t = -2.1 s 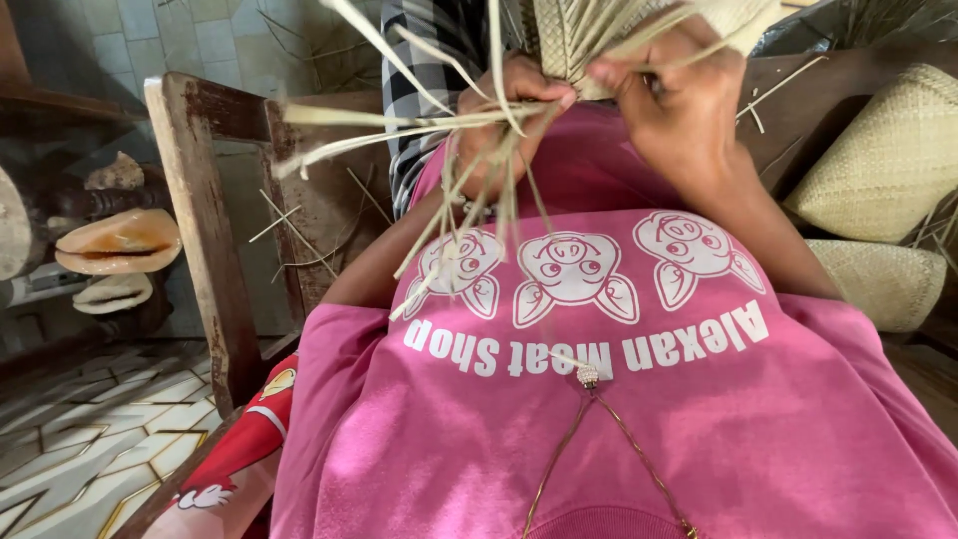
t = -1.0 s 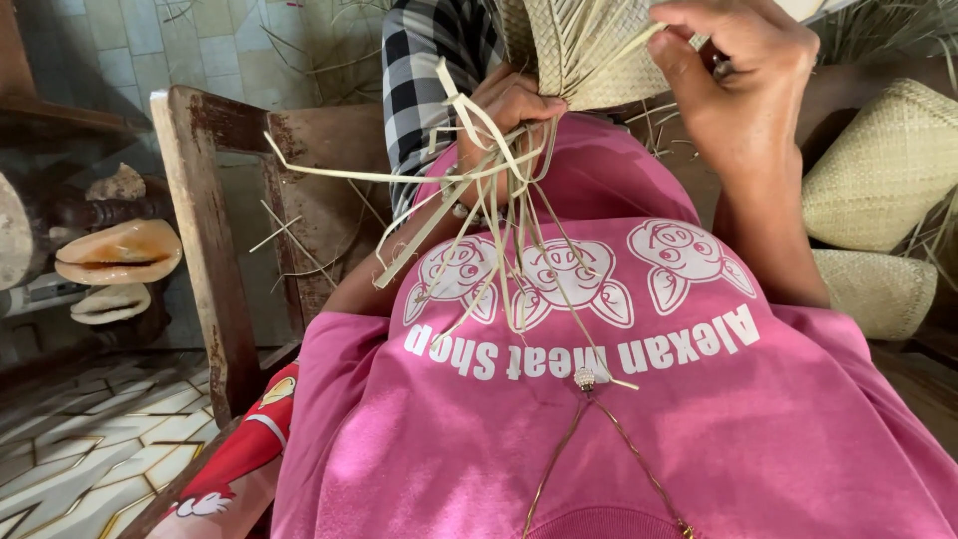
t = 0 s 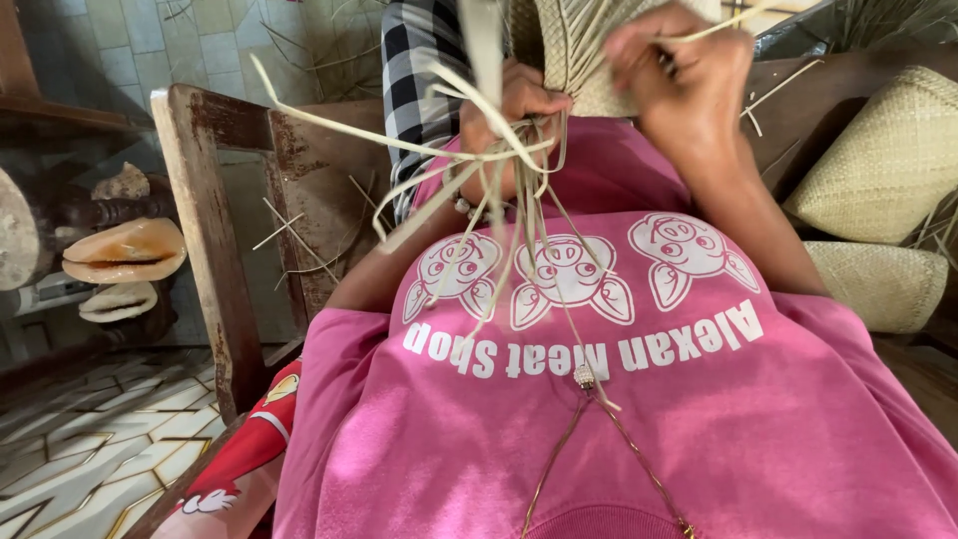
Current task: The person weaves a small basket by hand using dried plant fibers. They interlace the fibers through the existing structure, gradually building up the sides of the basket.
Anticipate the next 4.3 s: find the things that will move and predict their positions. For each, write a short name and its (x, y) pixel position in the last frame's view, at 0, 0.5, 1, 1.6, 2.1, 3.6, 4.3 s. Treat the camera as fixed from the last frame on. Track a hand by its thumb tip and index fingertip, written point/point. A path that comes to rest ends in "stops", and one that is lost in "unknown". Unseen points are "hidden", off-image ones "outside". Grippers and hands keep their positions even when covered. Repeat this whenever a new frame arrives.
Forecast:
unfinished woven basket with loose fiber ends: (602, 52) (638, 42) (620, 31) (619, 33) (638, 37) (623, 48) (635, 84)
left hand: (559, 104)/(559, 112) (574, 101)/(581, 89) (562, 98)/(566, 90) (493, 102)/(551, 102) (579, 100)/(581, 85) (569, 95)/(575, 79) (561, 86)/(571, 81)
right hand: (644, 47)/(609, 53) (623, 110)/(630, 116) (608, 63)/(595, 59) (601, 53)/(606, 63) (592, 122)/(605, 118) (575, 102)/(593, 83) (654, 43)/(700, 55)

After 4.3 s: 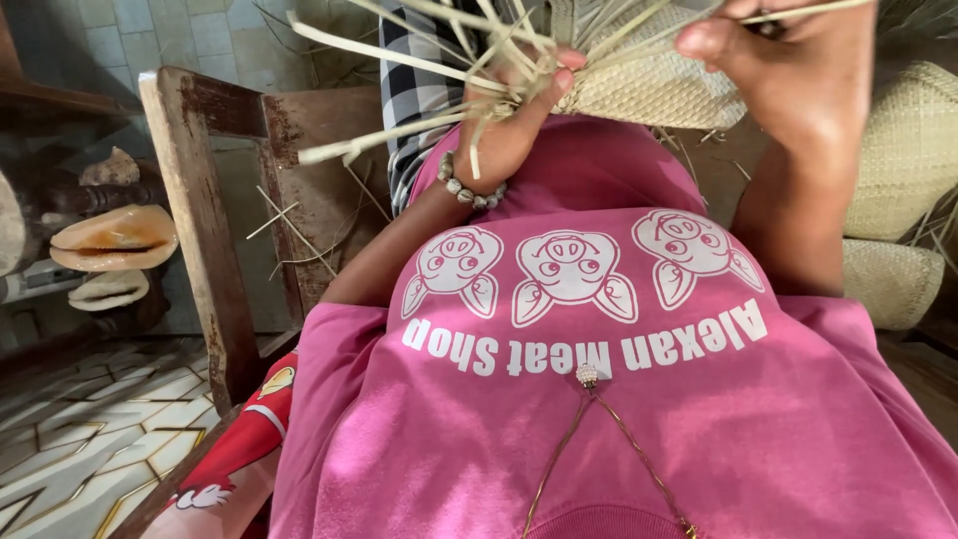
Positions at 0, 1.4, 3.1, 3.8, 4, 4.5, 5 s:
unfinished woven basket with loose fiber ends: (647, 72) (623, 90) (610, 41) (618, 41) (627, 35) (623, 80) (640, 67)
left hand: (570, 73)/(581, 68) (576, 82)/(573, 74) (526, 97)/(557, 103) (575, 101)/(581, 103) (579, 101)/(584, 101) (586, 113)/(578, 101) (573, 89)/(567, 88)
right hand: (668, 28)/(716, 42) (598, 6)/(602, 28) unknown

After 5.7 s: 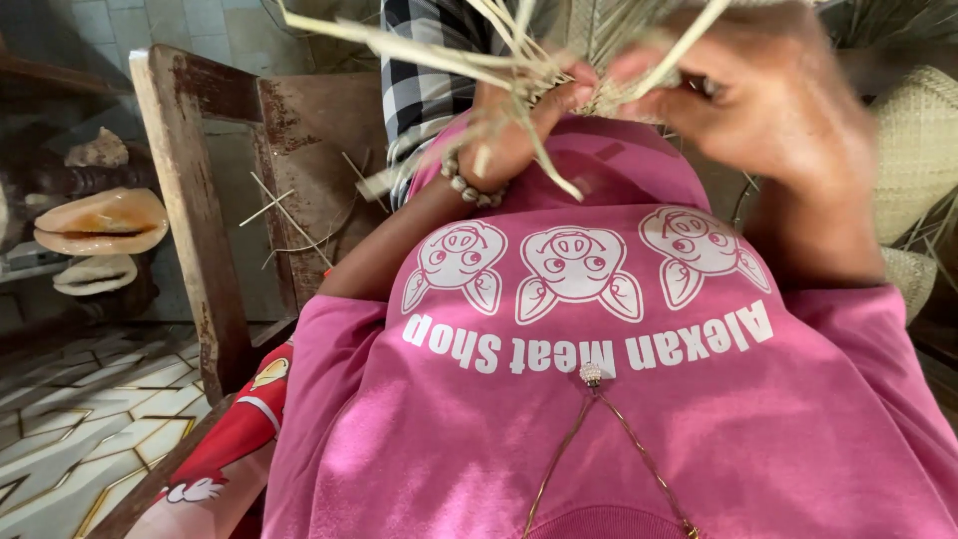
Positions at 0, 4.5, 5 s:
unfinished woven basket with loose fiber ends: (636, 45) (621, 45) (611, 36)
left hand: (583, 84)/(588, 80) outside outside
right hand: (625, 89)/(619, 71) outside outside

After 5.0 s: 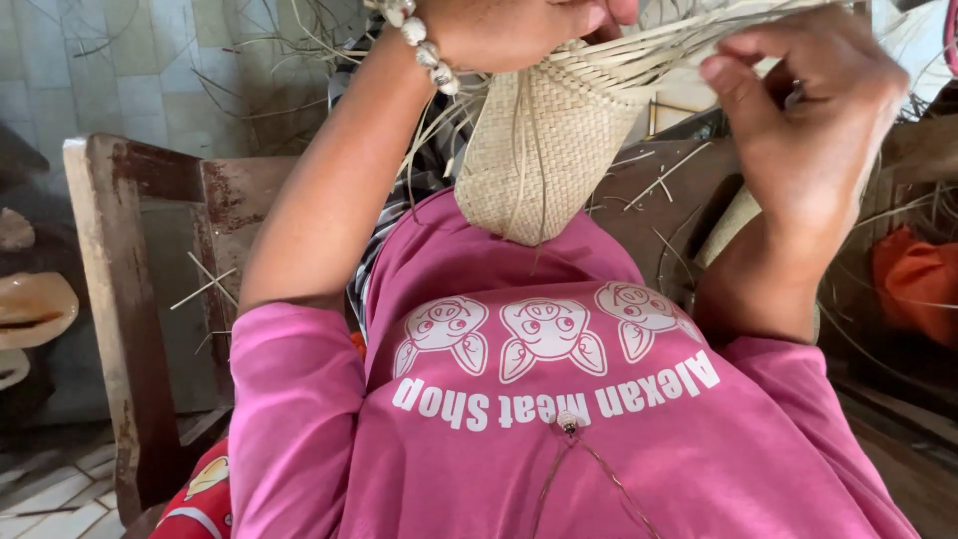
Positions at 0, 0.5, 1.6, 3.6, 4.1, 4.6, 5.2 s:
left hand: (602, 8)/(627, 22) (614, 29)/(576, 46) (578, 47)/(573, 44) (590, 83)/(612, 69) unknown
right hand: (715, 46)/(731, 47) (675, 26)/(658, 39) (738, 13)/(781, 56) unknown

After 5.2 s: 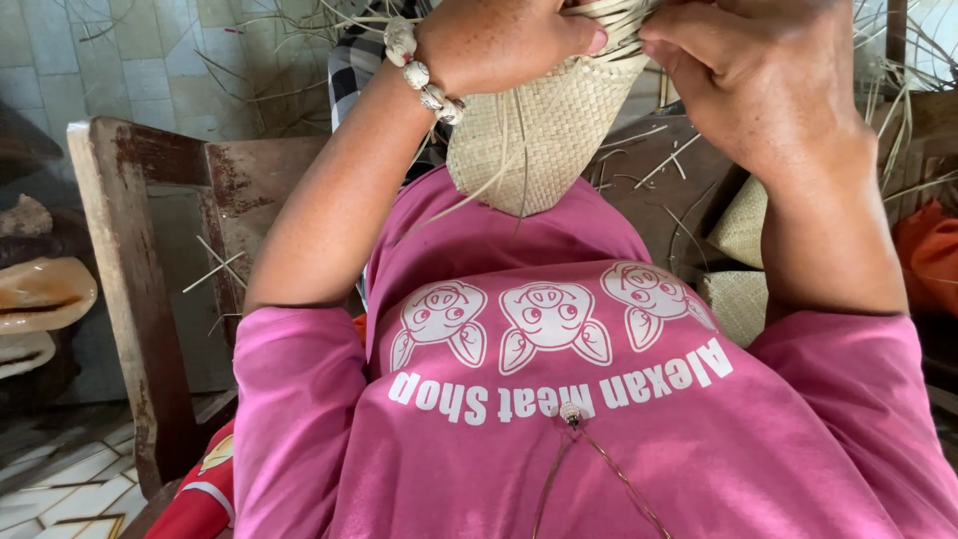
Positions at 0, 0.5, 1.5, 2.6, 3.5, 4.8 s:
unfinished woven basket with loose fiber ends: (536, 123) (536, 124) (539, 126) (538, 115) (560, 114) (527, 105)
left hand: (597, 38)/(558, 37) (596, 33)/(557, 36) (593, 41)/(572, 43) (569, 46)/(582, 56) (598, 61)/(571, 90) (583, 83)/(563, 102)
right hand: (651, 18)/(650, 33) (647, 4)/(629, 20) (652, 24)/(627, 43) (628, 24)/(622, 20) (643, 31)/(646, 26) (614, 68)/(625, 70)

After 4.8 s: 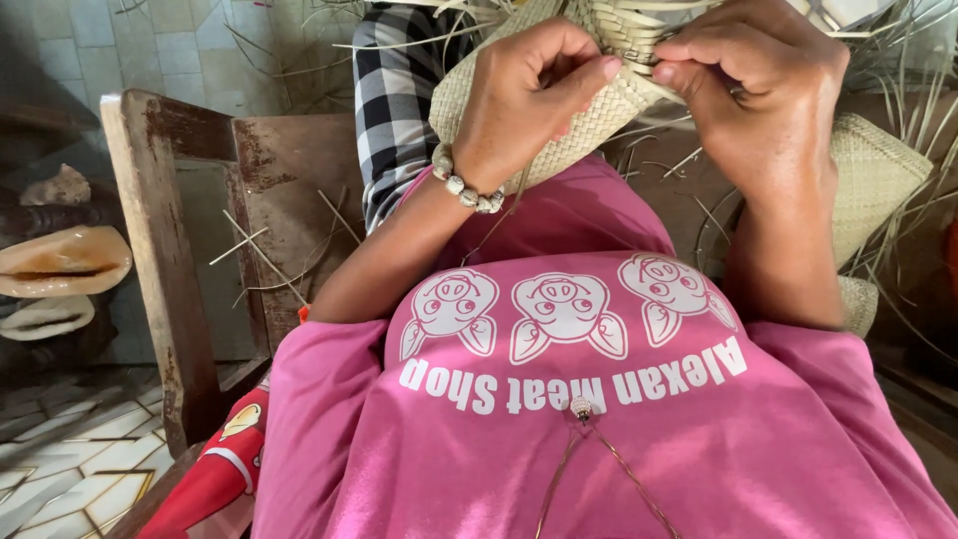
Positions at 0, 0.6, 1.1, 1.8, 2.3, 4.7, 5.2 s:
unfinished woven basket with loose fiber ends: (554, 87) (550, 91) (538, 90) (541, 85) (531, 82) (539, 128) (536, 120)
left hand: (615, 64)/(592, 84) (602, 74)/(584, 92) (608, 82)/(599, 95) (602, 81)/(594, 93) (610, 88)/(602, 74) (618, 34)/(613, 25) (602, 48)/(611, 4)
right hand: (650, 48)/(662, 50) (647, 55)/(653, 62) (648, 59)/(651, 63) stops

